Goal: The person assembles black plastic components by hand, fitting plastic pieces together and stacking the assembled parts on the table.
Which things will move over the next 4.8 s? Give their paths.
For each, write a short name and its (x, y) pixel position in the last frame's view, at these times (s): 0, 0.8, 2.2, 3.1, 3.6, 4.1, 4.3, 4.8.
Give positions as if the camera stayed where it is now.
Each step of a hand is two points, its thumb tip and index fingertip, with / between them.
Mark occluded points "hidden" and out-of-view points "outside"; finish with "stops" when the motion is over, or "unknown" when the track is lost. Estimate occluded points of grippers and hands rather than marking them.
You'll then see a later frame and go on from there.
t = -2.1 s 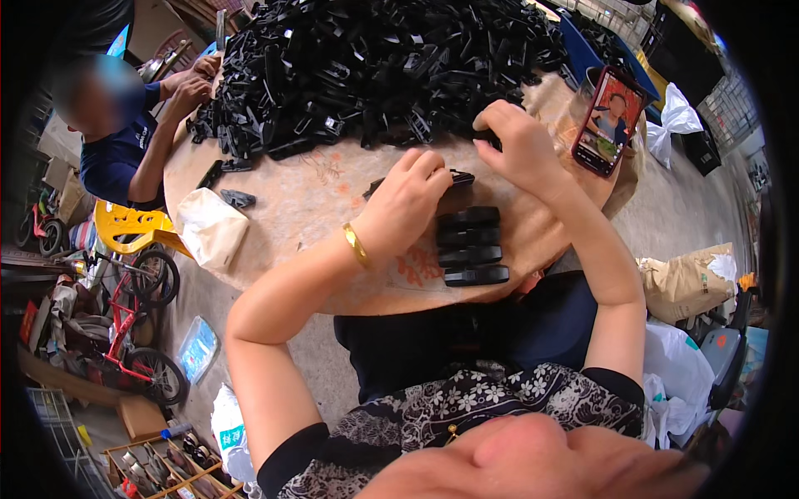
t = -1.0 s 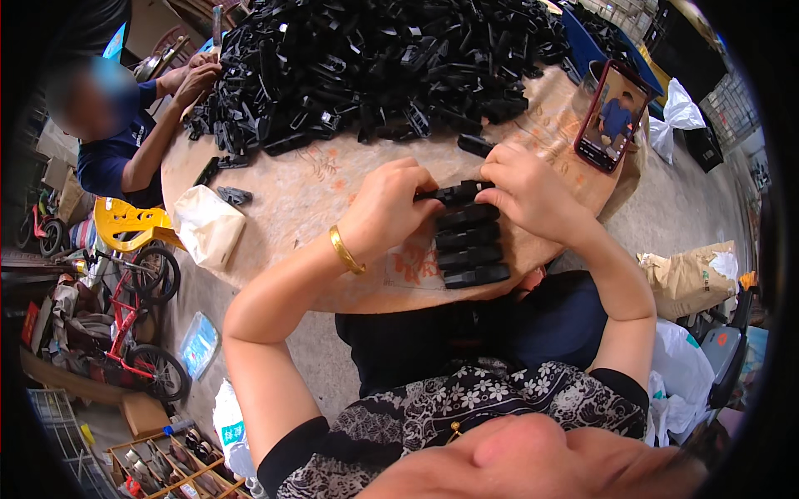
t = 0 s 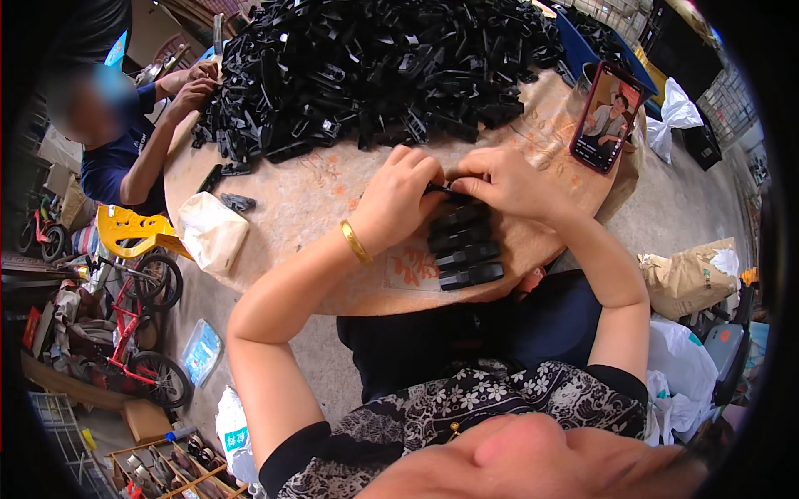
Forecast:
black plastic clip: (447, 192) (453, 204) (472, 234) stops
black plastic clip: hidden hidden (454, 204) (457, 204) (459, 205) (453, 198) (454, 199) (463, 235)
small black plastic cap: hidden hidden hidden (486, 122) (472, 149) (472, 190) (477, 187) hidden
left hand: (435, 196)/(437, 177) (448, 212)/(441, 193) (445, 210)/(437, 200) (447, 208)/(445, 199) (448, 223)/(450, 205) (435, 210)/(432, 195) (435, 206)/(433, 192) (450, 228)/(443, 214)
right hand: (465, 173)/(462, 168) (521, 130)/(516, 104) (471, 206)/(472, 188) (498, 127)/(490, 109) (481, 165)/(478, 147) (483, 200)/(487, 183) (489, 196)/(493, 182) (480, 211)/(479, 198)

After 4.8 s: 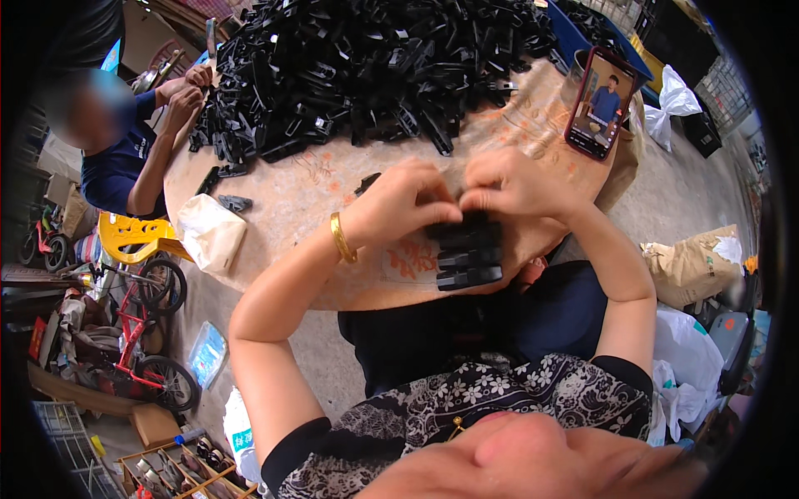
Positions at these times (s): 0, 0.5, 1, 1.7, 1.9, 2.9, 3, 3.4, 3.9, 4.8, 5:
black plastic clip: (454, 223) (463, 246) stops
black plastic clip: hidden hidden (427, 160) (436, 194) (440, 193) (450, 198) (449, 204) (468, 228) stops
black plastic clip: (436, 133) (436, 133) (436, 133) (436, 133) (436, 133) (436, 133) (436, 133) (456, 160) (450, 182) (448, 186) (444, 186)
small black plastic cap: hidden (461, 146) (492, 161) (478, 202) (479, 185) hidden hidden hidden hidden hidden hidden
small black plastic cap: hidden hidden hidden hidden hidden hidden hidden hidden (498, 157) (497, 153) (476, 177)
left hand: (447, 219)/(439, 206) (392, 143)/(399, 136) (406, 163)/(411, 149) (429, 190)/(445, 167) (432, 196)/(436, 178) (441, 209)/(433, 199) (441, 214)/(431, 203) (444, 167)/(459, 138) (439, 192)/(440, 177) (431, 194)/(435, 177) (430, 193)/(430, 178)
right hand: (476, 202)/(475, 189) (476, 152)/(472, 134) (494, 174)/(481, 153) (485, 211)/(477, 192) (481, 203)/(480, 180) (465, 200)/(466, 188) (470, 200)/(468, 189) (503, 100)/(490, 85) (495, 164)/(493, 144) (493, 166)/(495, 145) (480, 190)/(487, 171)

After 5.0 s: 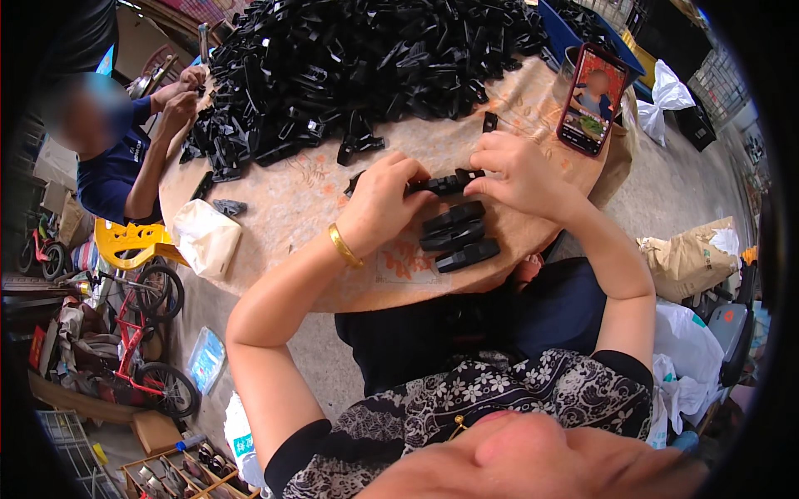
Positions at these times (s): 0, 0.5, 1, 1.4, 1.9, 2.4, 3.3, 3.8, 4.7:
black plastic clip: (437, 186) (443, 189) (469, 218) stops
black plastic clip: hidden hidden hidden hidden (411, 67) (405, 150) (445, 179) (455, 201) (456, 205)
black plastic clip: hidden hidden hidden hidden hidden (421, 129) (421, 129) (421, 129) (436, 166)
small black plastic cap: (491, 122) (491, 122) (491, 122) (492, 132) (479, 152) (484, 143) (477, 168) hidden hidden
left hand: (424, 193)/(423, 179) (433, 198)/(429, 185) (364, 199)/(356, 132) (454, 140)/(445, 111) (413, 74)/(407, 60) (399, 165)/(402, 142) (434, 189)/(431, 178) (437, 202)/(432, 191) (426, 166)/(421, 142)
right hand: (474, 189)/(480, 169) (458, 193)/(459, 176) (473, 198)/(474, 176) (483, 137)/(481, 116) (478, 148)/(476, 139) (481, 155)/(483, 137) (482, 179)/(485, 163) (475, 207)/(469, 191) (484, 153)/(484, 142)

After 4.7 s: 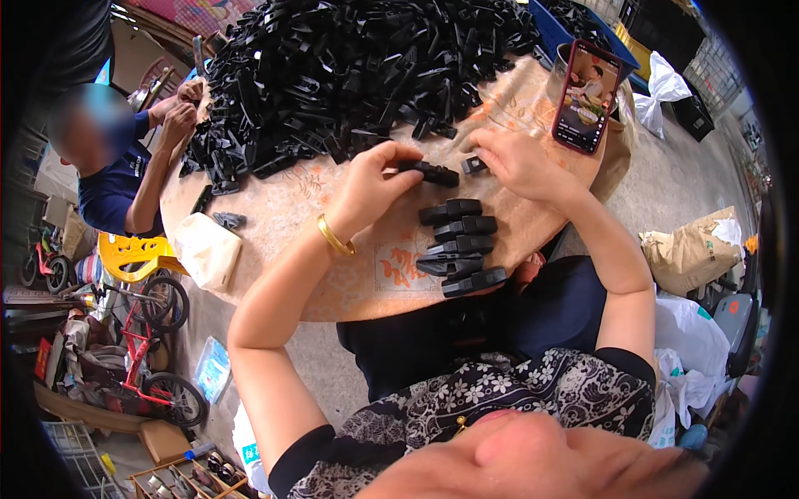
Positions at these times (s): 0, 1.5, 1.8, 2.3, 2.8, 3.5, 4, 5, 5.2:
black plastic clip: (466, 227) (466, 227) (466, 227) (465, 234) (469, 259) stops
black plastic clip: (449, 212) (449, 212) (449, 212) (452, 217) (456, 239) stops
black plastic clip: (428, 172) (441, 177) (442, 175) (453, 197) (457, 219) stops
black plastic clip: hidden hidden hidden hidden (431, 146) (425, 178) (424, 178) (413, 181) (422, 183)
small black plastic cap: hidden hidden hidden hidden hidden hidden (451, 136) (444, 165) (450, 174)
left hand: (419, 173)/(413, 149) (430, 186)/(421, 176) (433, 187)/(424, 177) (441, 206)/(436, 191) (422, 163)/(415, 123) (422, 187)/(416, 175) (423, 188)/(414, 176) (405, 184)/(406, 170) (413, 192)/(407, 177)
right hand: (477, 156)/(477, 145) (477, 175)/(483, 158) (459, 179)/(463, 166) (443, 107)/(441, 73) (450, 152)/(428, 134) (451, 140)/(450, 123) (452, 145)/(444, 126) (449, 180)/(450, 160) (452, 184)/(456, 165)

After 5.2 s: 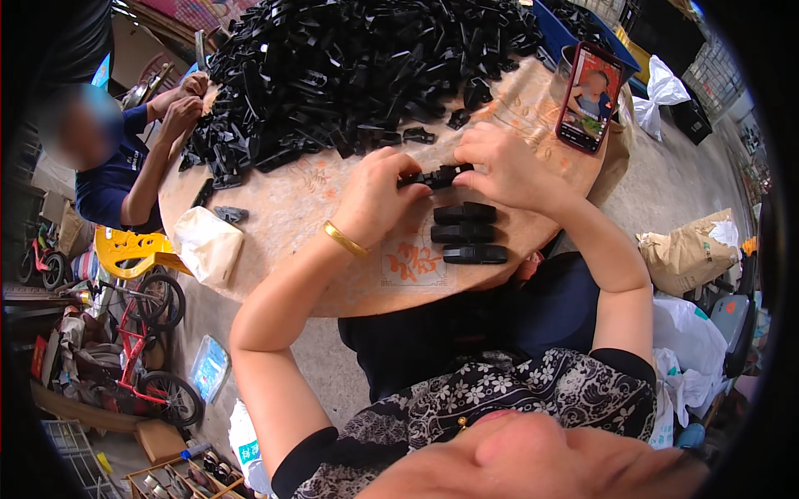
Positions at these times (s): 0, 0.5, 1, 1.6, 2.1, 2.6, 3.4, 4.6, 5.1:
black plastic clip: (428, 180) (436, 178) (443, 179) (441, 190) (461, 201) stops
black plastic clip: hidden hidden hidden hidden hidden (437, 177) (430, 174) (456, 187) (452, 191)
left hand: (420, 189)/(414, 173) (431, 191)/(420, 180) (436, 194)/(425, 182) (447, 199)/(438, 183) (440, 181)/(436, 166) (437, 189)/(440, 163) (426, 185)/(426, 168) (437, 197)/(436, 184) (420, 167)/(416, 134)
right hand: (459, 180)/(463, 161) (447, 183)/(448, 167) (401, 438)/(360, 450) (480, 209)/(471, 186) (468, 94)/(456, 74) (472, 162)/(463, 141) (453, 175)/(456, 163) (455, 129)/(437, 112) (453, 148)/(442, 133)

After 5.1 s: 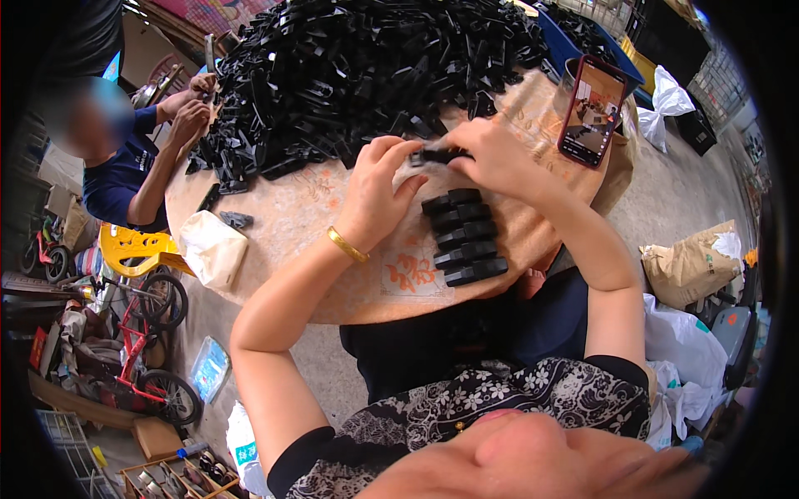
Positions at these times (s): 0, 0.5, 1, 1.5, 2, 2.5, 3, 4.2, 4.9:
black plastic clip: (466, 254) (471, 265) (476, 273) stops
black plastic clip: (466, 235) (470, 244) (476, 250) stops
black plastic clip: (461, 218) (463, 227) (467, 234) stops
black plastic clip: (452, 202) (453, 211) (451, 218) (451, 218) (451, 218) (451, 218) (445, 222) (436, 235) (436, 235)
black plastic clip: (438, 156) (440, 195) (430, 187) (428, 188) (426, 187) (428, 188) (432, 189) (452, 205) (452, 205)
black plastic clip: hidden hidden hidden hidden hidden hidden hidden (442, 165) (408, 173)
left hand: (421, 178)/(418, 146) (427, 207)/(423, 196) (425, 200)/(425, 184) (422, 198)/(411, 184) (419, 198)/(411, 185) (418, 198)/(412, 186) (418, 197)/(410, 188) (427, 180)/(438, 151) (415, 182)/(412, 169)
right hand: (455, 159)/(444, 144) (482, 116)/(469, 98) (464, 136)/(461, 117) (449, 167)/(441, 155) (450, 196)/(438, 189) (459, 187)/(449, 169) (449, 191)/(449, 174) (463, 160)/(460, 145) (482, 178)/(474, 155)

